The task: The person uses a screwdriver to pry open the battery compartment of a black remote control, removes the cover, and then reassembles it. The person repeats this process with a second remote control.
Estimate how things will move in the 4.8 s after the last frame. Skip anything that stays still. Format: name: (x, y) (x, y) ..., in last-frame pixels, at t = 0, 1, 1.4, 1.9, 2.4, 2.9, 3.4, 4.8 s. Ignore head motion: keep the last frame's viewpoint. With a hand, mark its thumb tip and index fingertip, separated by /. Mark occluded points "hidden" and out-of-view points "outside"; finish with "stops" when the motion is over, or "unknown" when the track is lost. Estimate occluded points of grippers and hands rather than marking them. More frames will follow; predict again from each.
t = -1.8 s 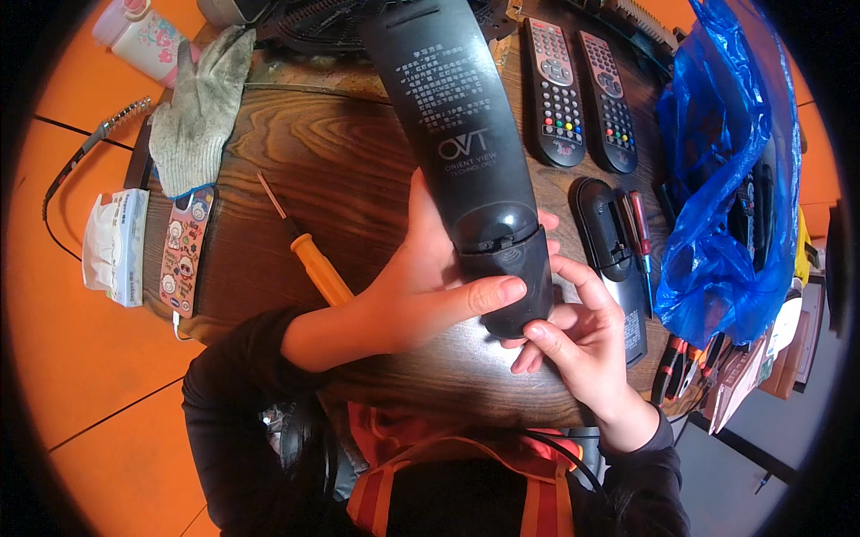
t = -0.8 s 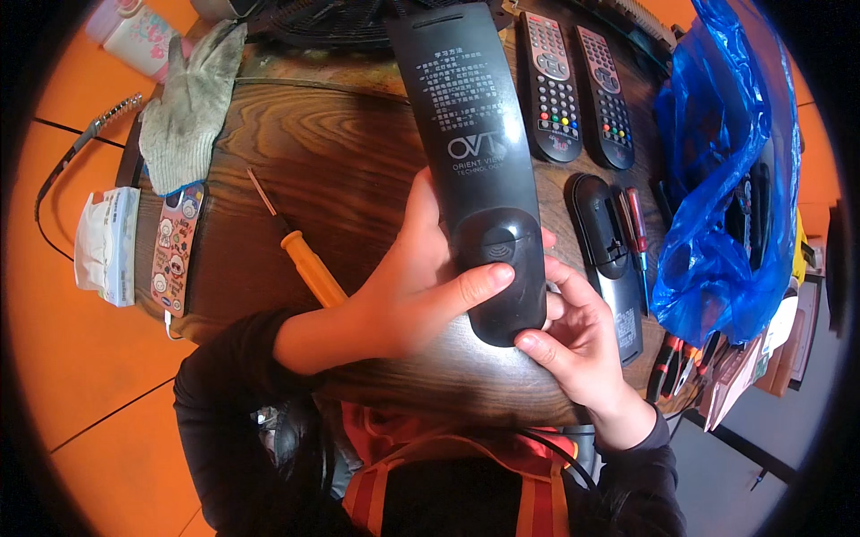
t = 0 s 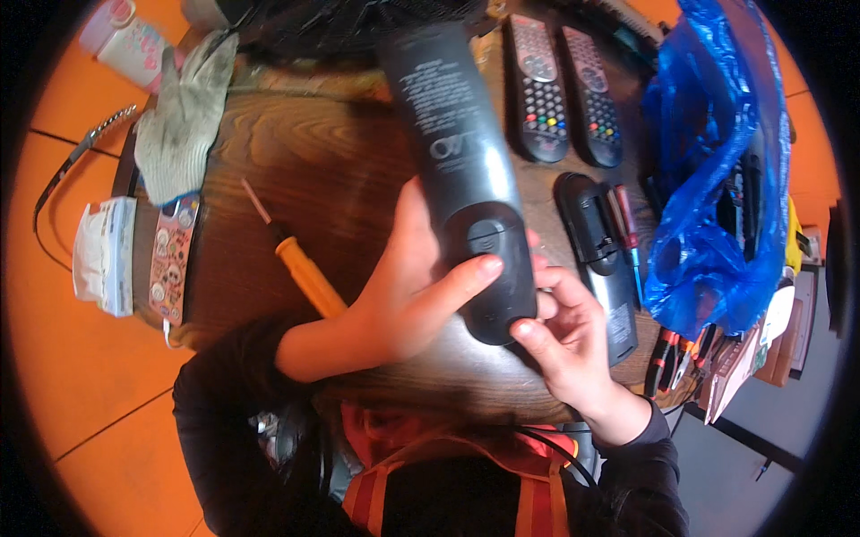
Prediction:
black OVT remote control: (468, 180) (637, 96) (629, 107) stops
black remote without battery cover: (599, 264) (599, 264) (599, 264) (588, 261) (512, 239) (464, 187) (431, 179) (376, 159)
red-handled flathead screwdriver: (632, 244) (632, 244) (632, 244) (632, 244) (632, 244) (613, 223) (687, 228) (615, 273)
left hand: (493, 264)/(474, 178) (510, 284)/(538, 242) (511, 295)/(537, 260) (495, 260)/(522, 254) (498, 283)/(528, 263) (451, 193)/(499, 184) (425, 218)/(482, 154) (431, 203)/(429, 123)
right hand: (509, 332)/(514, 275) (630, 128)/(650, 121) (636, 164)/(648, 138) (586, 302)/(621, 277) (611, 257)/(632, 225) (613, 235)/(627, 171) (710, 241)/(675, 213) (654, 332)/(670, 273)

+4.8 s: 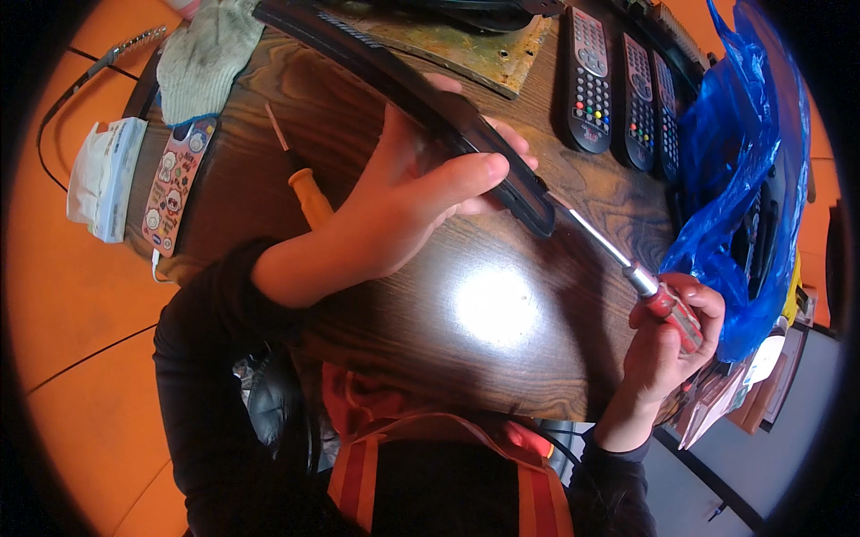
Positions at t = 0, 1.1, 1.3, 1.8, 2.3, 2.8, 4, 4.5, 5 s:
black remote without battery cover: (423, 107) (422, 99) (432, 96) (429, 87) (417, 84) (434, 92) (469, 93) (449, 92) (447, 105)
red-handled flathead screwdriver: (637, 275) (615, 305) (611, 299) (613, 287) (605, 273) (681, 298) (583, 273) (665, 283) (653, 258)
left hand: (479, 161)/(489, 82) (477, 167)/(470, 65) (482, 165)/(467, 75) (487, 180)/(467, 86) (482, 161)/(451, 94) (492, 169)/(465, 101) (495, 211)/(467, 119) (486, 172)/(468, 106) (480, 107)/(497, 75)
right hand: (670, 339)/(689, 287) (604, 370)/(655, 347) (602, 365)/(661, 339) (655, 321)/(670, 306) (619, 314)/(654, 301) (691, 341)/(702, 313) (603, 323)/(612, 290) (682, 336)/(688, 293) (682, 313)/(679, 268)

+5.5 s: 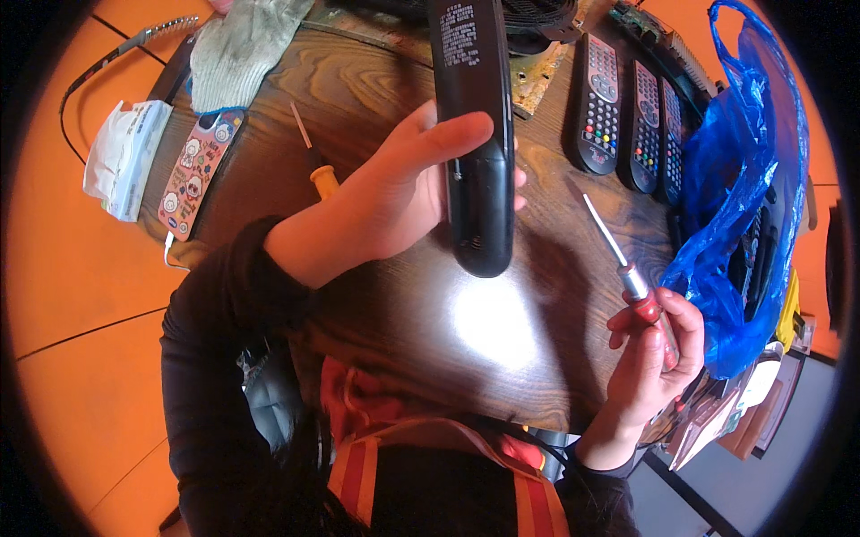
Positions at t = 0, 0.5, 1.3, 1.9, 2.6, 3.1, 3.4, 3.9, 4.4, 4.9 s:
black remote without battery cover: (474, 121) (443, 120) (420, 122) (402, 114) (406, 112) (408, 112) (401, 112) (397, 111) (426, 113) (508, 180)
red-handled flathead screwdriver: (632, 281) (586, 316) (558, 307) (545, 278) (559, 278) (552, 291) (536, 286) (525, 279) (556, 257) (624, 298)
left hand: (486, 130)/(507, 113) (467, 92)/(469, 105) (444, 89)/(445, 101) (429, 81)/(420, 96) (430, 76)/(425, 97) (431, 76)/(424, 96) (417, 71)/(413, 88) (409, 71)/(422, 92) (452, 90)/(462, 104) (529, 232)/(517, 186)
right hand: (648, 332)/(661, 291) (593, 361)/(623, 330) (548, 356)/(590, 329) (556, 320)/(573, 297) (587, 316)/(593, 290) (555, 337)/(584, 310) (521, 339)/(564, 311) (497, 326)/(539, 297) (557, 307)/(586, 282) (652, 337)/(655, 318)

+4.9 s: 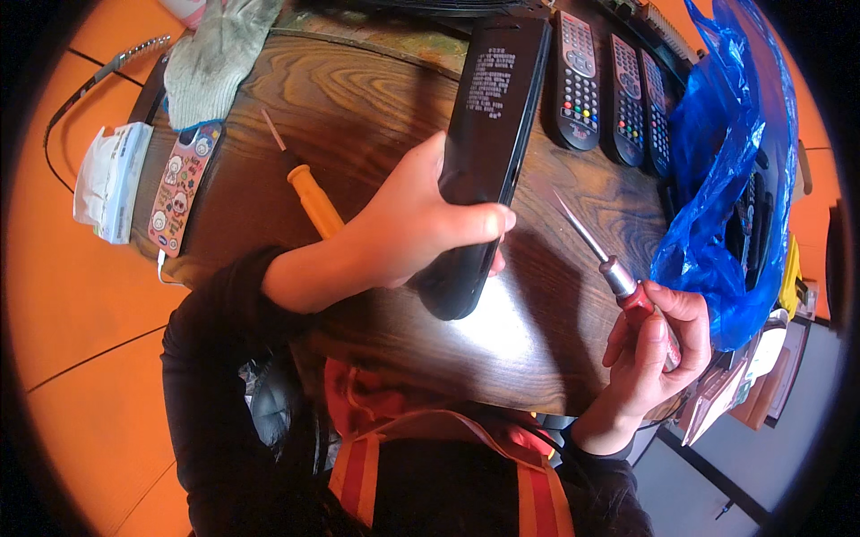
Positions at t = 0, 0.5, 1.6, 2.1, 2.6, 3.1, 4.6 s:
black remote without battery cover: (484, 164) (484, 182) (498, 194) (483, 197) (467, 215) (475, 195) (469, 201)
red-handled flathead screwdriver: (615, 275) (639, 269) (640, 255) (629, 246) (602, 244) (637, 239) (595, 252)
left hand: (509, 215)/(495, 170) (504, 236)/(498, 187) (496, 273)/(500, 207) (481, 267)/(494, 198) (464, 265)/(460, 212) (480, 237)/(489, 171) (472, 241)/(472, 158)
right hand: (647, 313)/(650, 293) (666, 308)/(667, 287) (674, 292)/(666, 276) (616, 295)/(655, 266) (613, 271)/(620, 262) (637, 269)/(640, 256) (606, 289)/(627, 267)

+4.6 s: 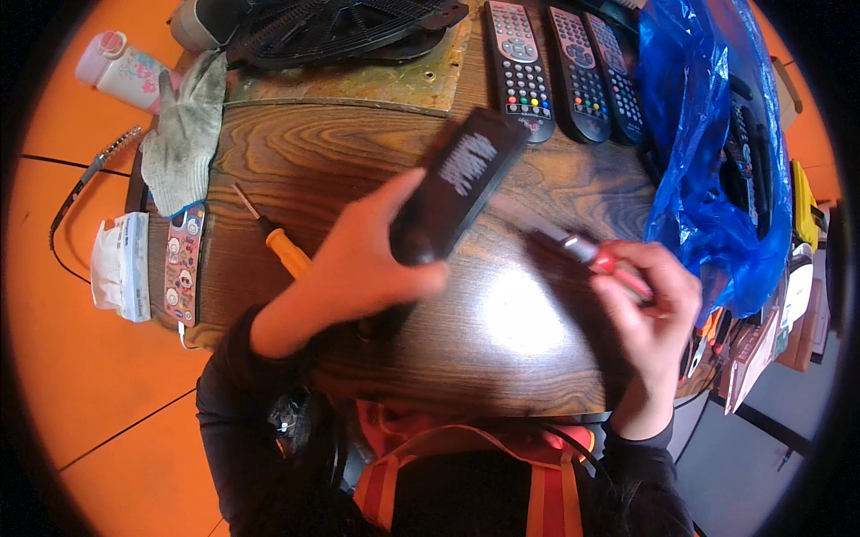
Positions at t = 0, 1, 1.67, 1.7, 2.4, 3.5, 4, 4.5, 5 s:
black remote without battery cover: (435, 226) (450, 239) (455, 260) (456, 260) (429, 208) (438, 203) (444, 221) (472, 259) (472, 266)
red-handled flathead screwdriver: (576, 246) (599, 246) (559, 242) (560, 242) (690, 260) (689, 281) (650, 247) (710, 255) (706, 266)
left hand: (443, 265)/(432, 181) (448, 291)/(455, 202) (453, 316)/(466, 233) (454, 318)/(467, 235) (412, 262)/(423, 162) (393, 240)/(434, 158) (404, 249)/(443, 178) (426, 286)/(459, 213) (423, 290)/(465, 222)
right hand: (595, 282)/(615, 253) (605, 282)/(635, 250) (577, 269)/(595, 247) (579, 271)/(596, 247) (688, 286)/(707, 261) (729, 325)/(736, 268) (697, 228)/(683, 185) (745, 273)/(774, 232) (742, 278)/(777, 230)

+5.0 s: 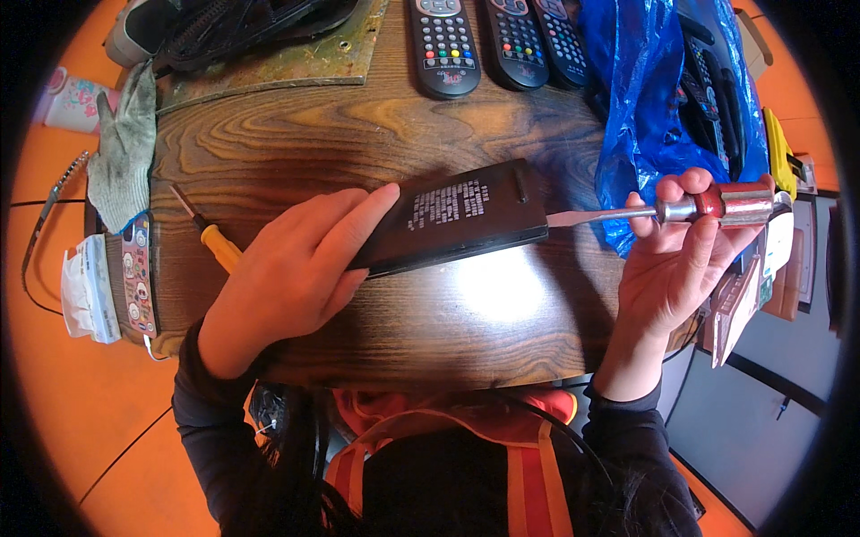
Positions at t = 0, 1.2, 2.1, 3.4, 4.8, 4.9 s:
black remote without battery cover: (400, 235) (391, 211) (392, 206) (401, 239) (369, 182) (365, 177)
red-handled flathead screwdriver: (672, 211) (657, 179) (592, 267) (702, 245) (552, 239) (503, 253)
left hand: (354, 267)/(386, 189) (344, 242)/(376, 173) (344, 243)/(373, 173) (347, 280)/(379, 190) (330, 218)/(348, 145) (334, 213)/(342, 145)
right hand: (716, 222)/(753, 170) (706, 198)/(752, 179) (627, 332)/(760, 306) (749, 294)/(755, 219) (535, 222)/(594, 139) (489, 239)/(522, 161)

